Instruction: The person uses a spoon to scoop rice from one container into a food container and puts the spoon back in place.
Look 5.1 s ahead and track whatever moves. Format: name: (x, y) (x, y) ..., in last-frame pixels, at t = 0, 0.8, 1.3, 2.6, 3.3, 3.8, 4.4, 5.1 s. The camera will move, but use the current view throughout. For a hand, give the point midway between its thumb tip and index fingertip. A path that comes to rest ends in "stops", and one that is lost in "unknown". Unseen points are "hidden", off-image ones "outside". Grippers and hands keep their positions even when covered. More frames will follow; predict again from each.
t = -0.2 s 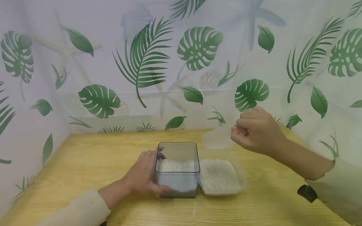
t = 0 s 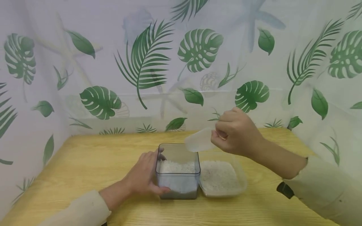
translucent plastic scoop: (201, 141) (174, 165) (172, 167) (173, 167) (175, 164) (175, 162) (176, 158) (197, 142)
right hand: (225, 132) (186, 153) (188, 154) (183, 155) (187, 150) (191, 148) (198, 146) (221, 136)

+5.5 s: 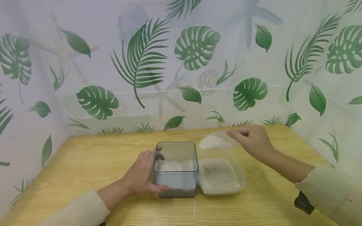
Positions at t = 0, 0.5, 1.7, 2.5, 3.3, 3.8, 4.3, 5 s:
translucent plastic scoop: (217, 141) (225, 164) (186, 153) (172, 166) (172, 165) (175, 161) (192, 148) (229, 155)
right hand: (238, 137) (242, 150) (197, 141) (187, 155) (194, 152) (201, 150) (218, 140) (250, 147)

